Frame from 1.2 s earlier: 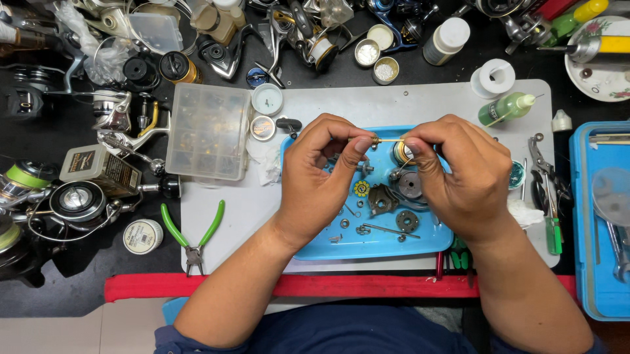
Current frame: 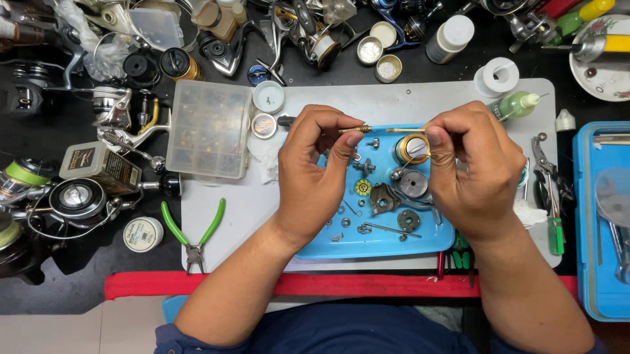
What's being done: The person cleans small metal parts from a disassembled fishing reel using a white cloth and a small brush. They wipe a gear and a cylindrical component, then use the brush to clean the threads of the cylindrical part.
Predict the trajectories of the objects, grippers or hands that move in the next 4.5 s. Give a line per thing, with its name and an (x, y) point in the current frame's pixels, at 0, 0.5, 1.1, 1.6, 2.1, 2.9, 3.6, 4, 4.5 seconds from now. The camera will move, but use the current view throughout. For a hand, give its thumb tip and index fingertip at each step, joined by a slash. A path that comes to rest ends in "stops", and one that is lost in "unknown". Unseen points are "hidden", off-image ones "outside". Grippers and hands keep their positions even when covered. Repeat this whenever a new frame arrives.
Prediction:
brass threaded cylindrical gear shaft: (357, 129) (361, 132) (364, 134) (364, 135) (367, 139) (370, 141) (368, 140) (364, 138) (359, 131)
small thin wooden-handled brush: (415, 130) (407, 133) (405, 134) (400, 136) (399, 142) (398, 141) (405, 141) (402, 142) (417, 126)
left hand: (356, 130)/(356, 127) (361, 133)/(364, 130) (364, 135)/(366, 131) (364, 136)/(366, 132) (366, 137)/(370, 135) (365, 137)/(367, 144) (367, 140)/(368, 142) (361, 136)/(365, 134) (355, 131)/(360, 135)
right hand: (435, 126)/(434, 131) (424, 129)/(427, 133) (422, 131)/(425, 134) (411, 135)/(414, 128) (410, 142)/(412, 146) (407, 139)/(412, 134) (396, 150)/(401, 127) (413, 140)/(412, 147) (426, 125)/(427, 119)

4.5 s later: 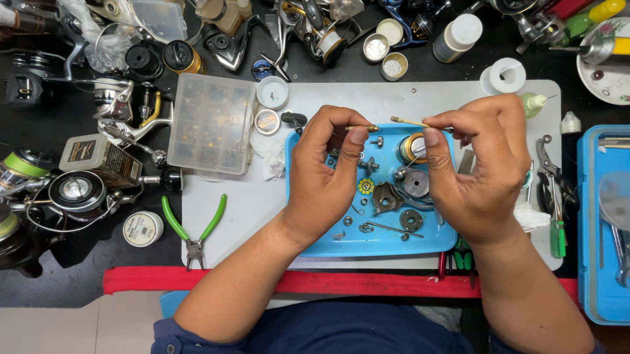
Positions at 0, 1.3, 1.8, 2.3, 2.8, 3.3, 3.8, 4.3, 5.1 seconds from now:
brass threaded cylindrical gear shaft: (364, 128) (384, 134) (386, 137) (384, 137) (381, 139) stops
small thin wooden-handled brush: (423, 124) (448, 119) (441, 126) (435, 139) (406, 144) (421, 141) (421, 141) (425, 145) (427, 146)
left hand: (361, 127)/(366, 131) (382, 140)/(381, 131) (386, 144)/(386, 134) (381, 140)/(382, 132) (376, 139)/(382, 135) (374, 135)/(377, 138) (367, 128)/(365, 155) (372, 133)/(367, 160) (376, 138)/(378, 133)
right hand: (432, 123)/(433, 116) (435, 123)/(441, 125) (428, 129)/(437, 131) (417, 136)/(422, 140) (413, 135)/(408, 162) (399, 142)/(403, 135) (399, 143)/(402, 138) (404, 141)/(404, 151) (407, 143)/(399, 142)

